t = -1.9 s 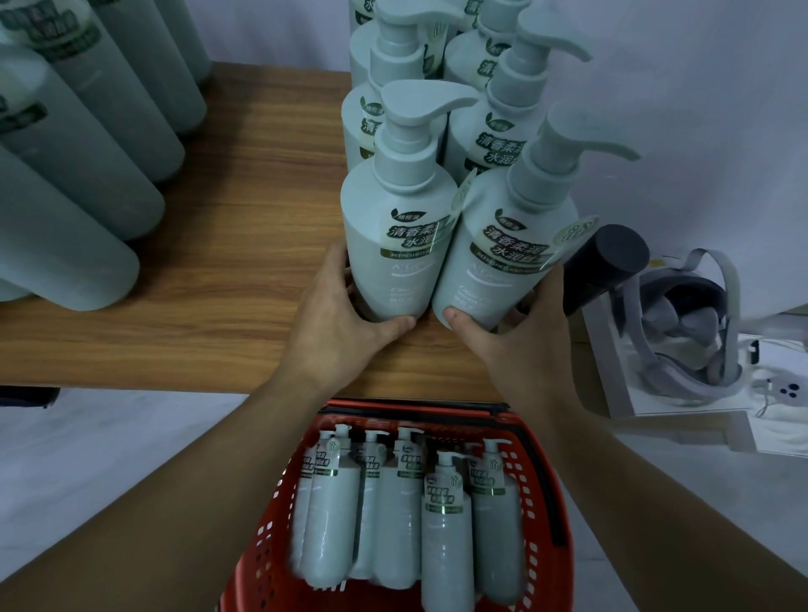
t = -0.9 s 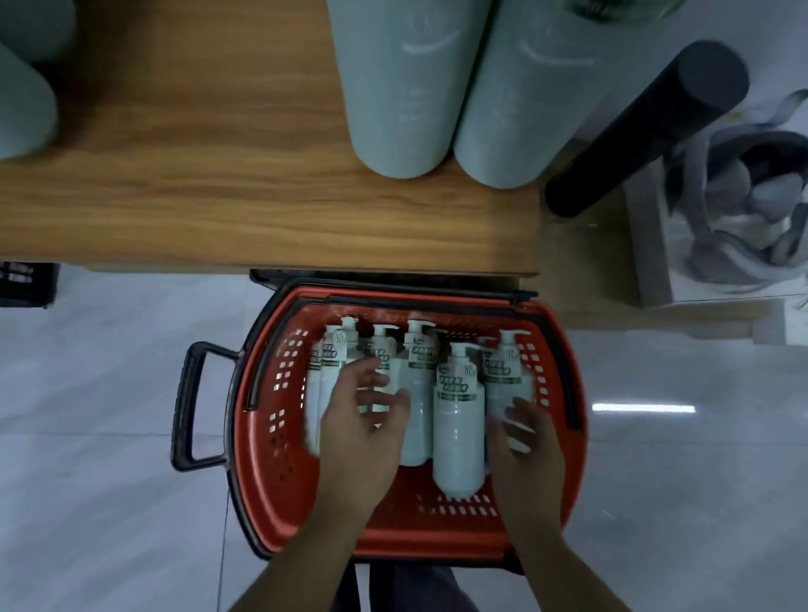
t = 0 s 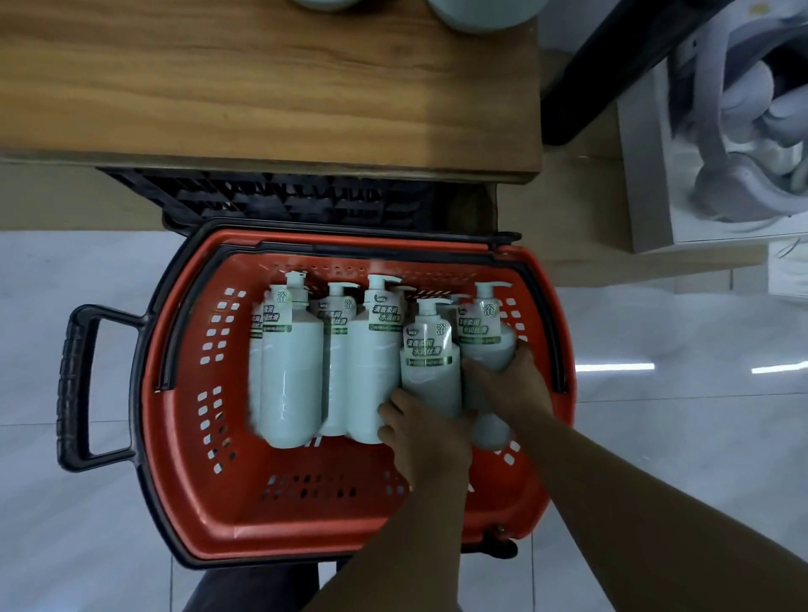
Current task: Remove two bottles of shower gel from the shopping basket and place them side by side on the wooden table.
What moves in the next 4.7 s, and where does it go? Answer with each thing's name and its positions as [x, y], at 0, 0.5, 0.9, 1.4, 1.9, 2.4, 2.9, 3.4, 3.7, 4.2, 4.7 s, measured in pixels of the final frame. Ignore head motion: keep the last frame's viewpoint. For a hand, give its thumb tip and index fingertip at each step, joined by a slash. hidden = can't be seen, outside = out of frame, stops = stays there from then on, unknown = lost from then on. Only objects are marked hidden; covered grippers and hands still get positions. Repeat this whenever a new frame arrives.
mint green pump bottle: [432, 376] [434, 386] [307, 398] hidden hidden hidden hidden hidden hidden hidden hidden
mint green pump bottle: [486, 366] [493, 368] [461, 396] hidden hidden hidden hidden hidden outside outside outside
left hand: [475, 406]/[402, 393] [469, 404]/[406, 387] [384, 448]/[300, 369] unknown
right hand: [465, 359]/[503, 345] [464, 368]/[509, 342] [422, 444]/[493, 335] unknown

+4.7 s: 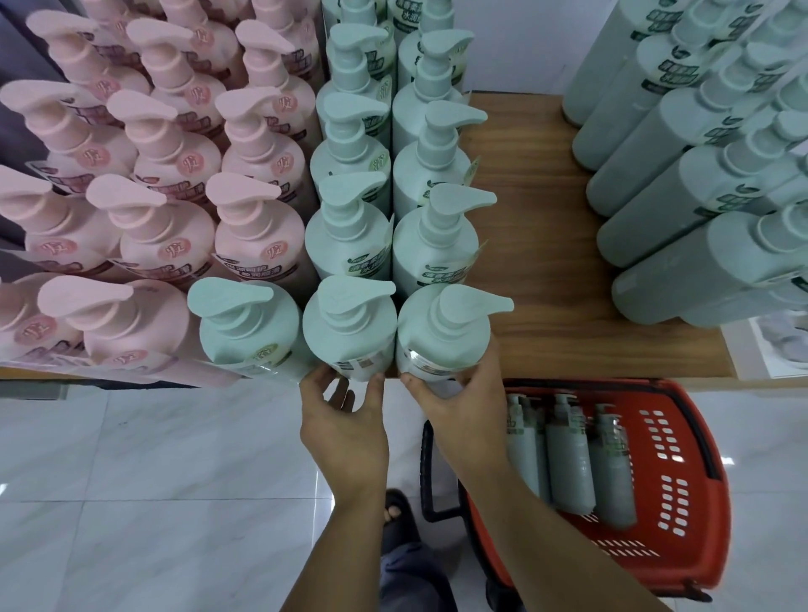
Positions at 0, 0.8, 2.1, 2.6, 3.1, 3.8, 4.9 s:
mint green pump bottle: [351, 328] [328, 344] stops
mint green pump bottle: [443, 333] [355, 327] stops
mint green pump bottle: [534, 454] [534, 454] [520, 452] [534, 407] [567, 308] [579, 316] [547, 141]
mint green pump bottle: [607, 441] [607, 441] [580, 464] [609, 420] [673, 324] [673, 310] [623, 170]
left hand: [378, 368]/[335, 360] [563, 485]/[537, 465] [558, 462]/[510, 446] unknown
right hand: [397, 375]/[458, 313] [598, 483]/[607, 460] [566, 464]/[584, 435] unknown

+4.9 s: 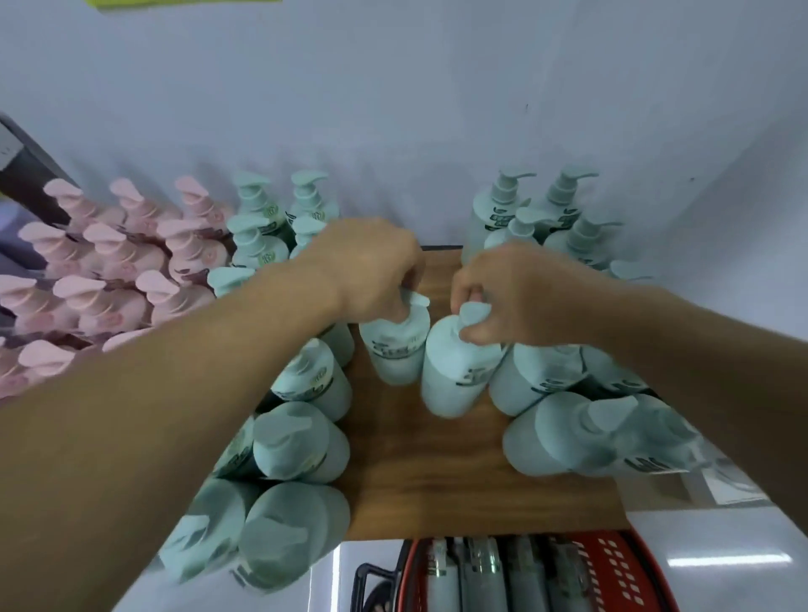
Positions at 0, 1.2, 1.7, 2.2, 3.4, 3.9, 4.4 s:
mint green pump bottle: [395, 338] [383, 236] [381, 233] [379, 230] [380, 234] [387, 251] [387, 251]
mint green pump bottle: [458, 362] [431, 237] [431, 235] [429, 231] [428, 231] [437, 250] [437, 250]
left hand: [405, 308]/[409, 289] [394, 203]/[392, 188] [391, 193]/[391, 180] [387, 192]/[392, 176] [381, 200]/[386, 180] outside outside/[449, 605]
right hand: [458, 329]/[453, 312] [431, 204]/[429, 182] [430, 196]/[429, 175] [426, 196]/[423, 175] [428, 196]/[418, 160] unknown

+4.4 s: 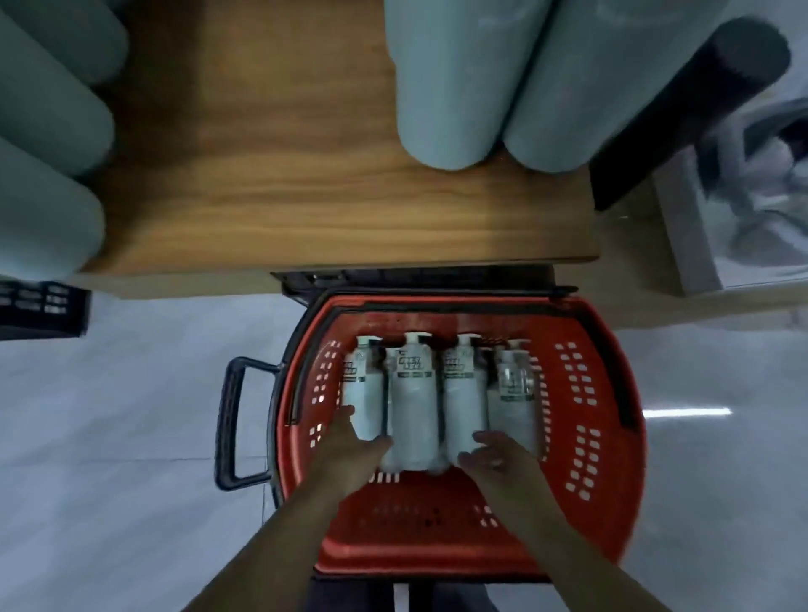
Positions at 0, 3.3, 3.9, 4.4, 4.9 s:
mint green pump bottle: [413, 410] [35, 11] hidden outside outside
mint green pump bottle: [465, 406] outside [342, 111] outside outside
left hand: [391, 435]/[356, 403] [203, 134]/outside unknown
right hand: [458, 466]/[468, 447] [134, 72]/outside [312, 398]/[299, 279] outside outside

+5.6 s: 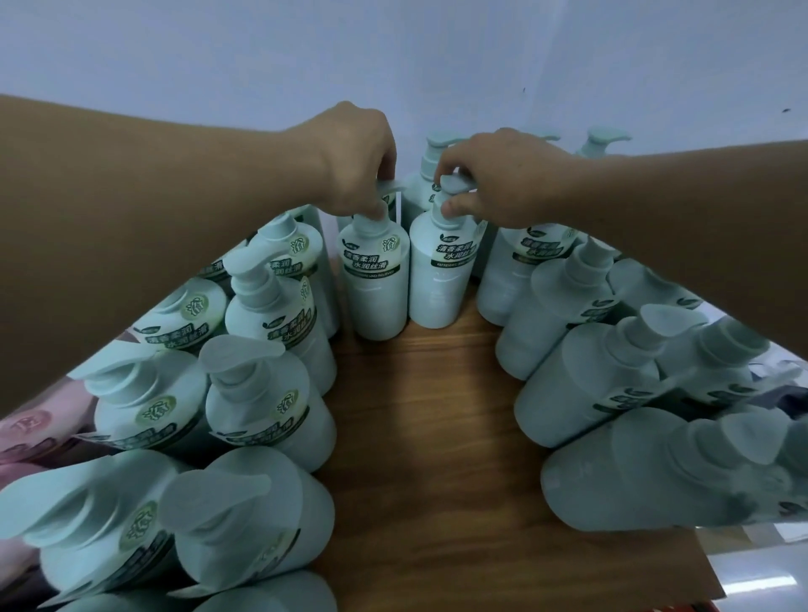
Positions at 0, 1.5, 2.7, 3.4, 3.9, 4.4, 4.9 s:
mint green pump bottle: [375, 275] [369, 271] [371, 270] [359, 260] stops
mint green pump bottle: [443, 265] [440, 268] [443, 269] [691, 602] stops
left hand: [389, 214]/[384, 183] [371, 225]/[365, 206] [366, 220]/[361, 204] unknown
right hand: [438, 205]/[437, 179] [432, 218]/[434, 186] [430, 227]/[438, 199] unknown

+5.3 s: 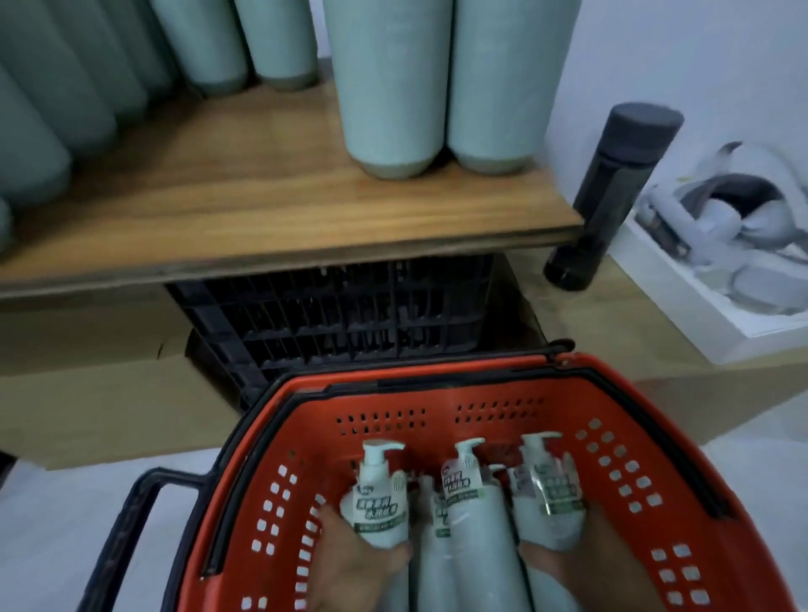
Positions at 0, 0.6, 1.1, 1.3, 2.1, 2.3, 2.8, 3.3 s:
mint green pump bottle: [373, 532] outside outside outside [399, 23] [400, 2] [398, 16] outside
mint green pump bottle: [592, 491] [800, 59] outside outside outside outside [560, 47] [568, 36]

